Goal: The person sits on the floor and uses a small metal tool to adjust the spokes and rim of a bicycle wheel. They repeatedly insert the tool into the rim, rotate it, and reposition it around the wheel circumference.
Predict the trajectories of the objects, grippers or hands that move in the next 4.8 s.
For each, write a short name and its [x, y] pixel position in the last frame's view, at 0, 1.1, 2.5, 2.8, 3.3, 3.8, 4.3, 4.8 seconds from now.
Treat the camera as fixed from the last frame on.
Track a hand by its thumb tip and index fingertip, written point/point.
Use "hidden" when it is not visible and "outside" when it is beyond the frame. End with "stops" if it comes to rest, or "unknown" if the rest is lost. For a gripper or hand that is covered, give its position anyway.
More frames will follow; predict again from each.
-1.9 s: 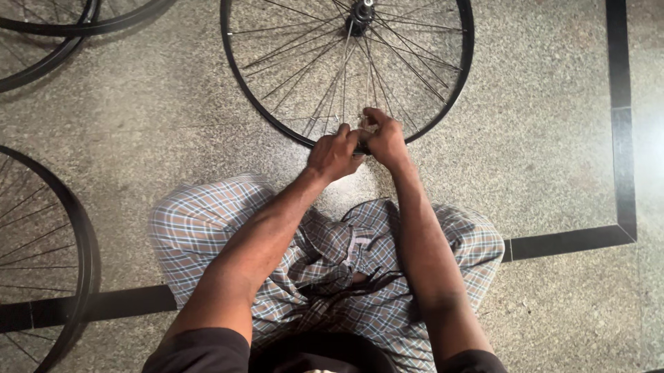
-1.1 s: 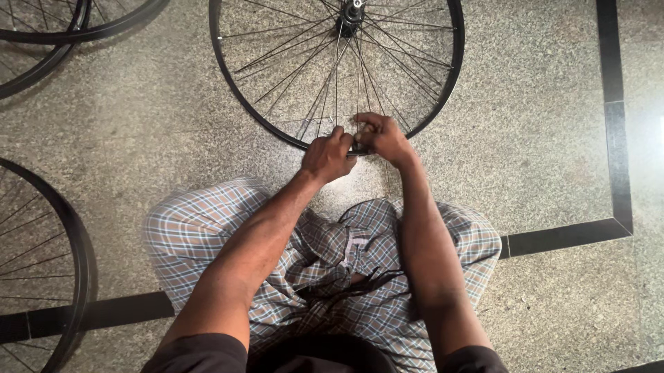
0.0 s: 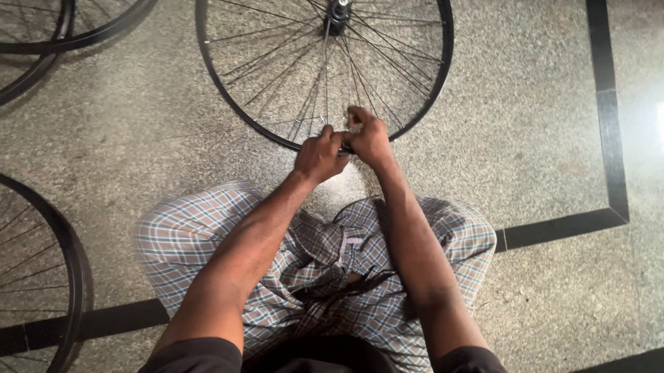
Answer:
right hand: [344, 133]/[351, 107] [345, 122]/[351, 114] [349, 123]/[351, 108] [358, 137]/[353, 114] [354, 128]/[352, 113] [350, 118]/[352, 110] [344, 121]/[348, 107] [352, 125]/[356, 99]

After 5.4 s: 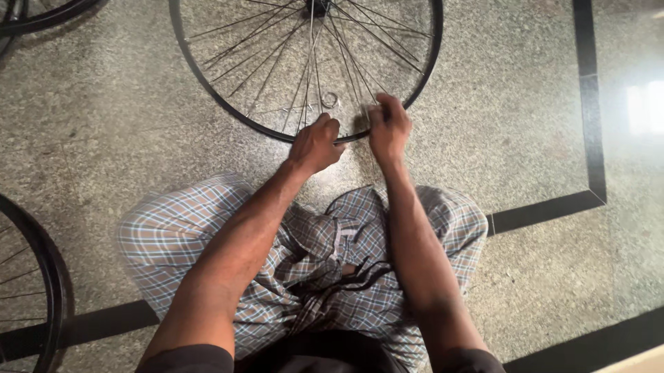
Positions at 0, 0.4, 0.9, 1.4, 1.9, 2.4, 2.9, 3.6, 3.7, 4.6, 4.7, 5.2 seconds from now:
black spoked bicycle wheel: [316, 5] [318, 13] [319, 15] [322, 15] [297, 31] [296, 33] [302, 23] [299, 19] [298, 20] [293, 16] [295, 15] [287, 19]
left hand: [342, 146]/[331, 136] [347, 140]/[348, 136] [313, 108]/[301, 94] [302, 120]/[295, 121] [323, 140]/[307, 136] [326, 145]/[329, 136] [329, 141]/[331, 137] [325, 129]/[315, 114] [322, 126]/[309, 107] [339, 145]/[343, 133] [339, 146]/[344, 132] [343, 138]/[346, 126]
right hand: [377, 110]/[379, 99] [358, 144]/[366, 141] [358, 143]/[365, 140] [362, 148]/[366, 146] [372, 142]/[377, 134] [376, 151]/[377, 139] [344, 154]/[349, 151] [364, 145]/[368, 138] [368, 141]/[373, 133] [358, 141]/[360, 134] [356, 142]/[359, 136] [329, 155]/[334, 146]

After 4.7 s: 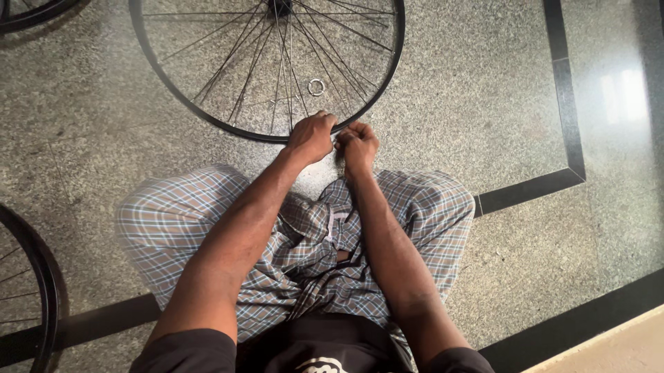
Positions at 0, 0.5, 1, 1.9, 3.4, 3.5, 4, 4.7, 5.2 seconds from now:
black spoked bicycle wheel: [279, 5] [271, 9] [263, 6] outside [284, 9] [284, 9] [288, 22] [268, 28] [263, 34]
bunch of small silver spoke nipples: [282, 100] [282, 100] [282, 100] [261, 105] [439, 110] stops
left hand: [328, 136]/[332, 122] [332, 127]/[334, 115] [333, 121]/[338, 105] [333, 126]/[340, 106] [301, 105]/[304, 97] [280, 99]/[277, 92] [310, 141]/[303, 142] [320, 153]/[309, 161] [334, 131]/[324, 122]
right hand: [345, 131]/[348, 126] [319, 146]/[323, 136] [292, 149]/[304, 125] [245, 128]/[232, 112] [382, 122]/[386, 113] [344, 149]/[350, 133] [347, 134]/[349, 133] [357, 135]/[359, 130] [353, 139]/[355, 134]

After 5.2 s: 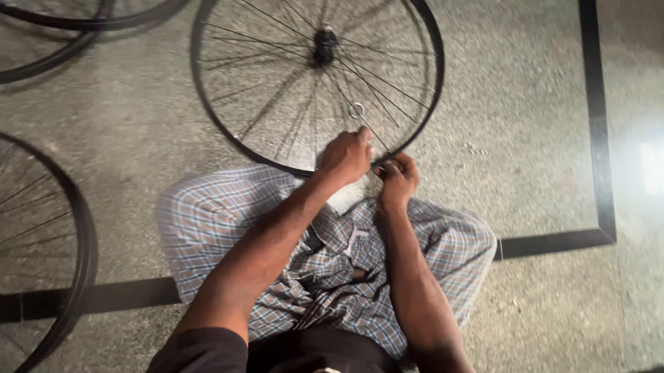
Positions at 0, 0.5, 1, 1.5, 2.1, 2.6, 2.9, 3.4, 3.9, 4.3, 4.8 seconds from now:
black spoked bicycle wheel: [324, 49] [321, 48] [323, 45] [322, 42] [327, 42] [330, 42] [331, 41] [330, 38] [330, 41] [330, 40] [330, 35]
left hand: [373, 149]/[365, 138] [369, 166]/[366, 157] [367, 157]/[368, 142] [356, 142]/[356, 132] [353, 138]/[342, 110] [361, 144]/[362, 144] [366, 151]/[361, 156] [368, 154]/[372, 152] stops
right hand: [390, 160]/[392, 155] [383, 164]/[388, 158] [361, 172]/[368, 169] [364, 169]/[368, 167] [367, 166]/[371, 164] stops

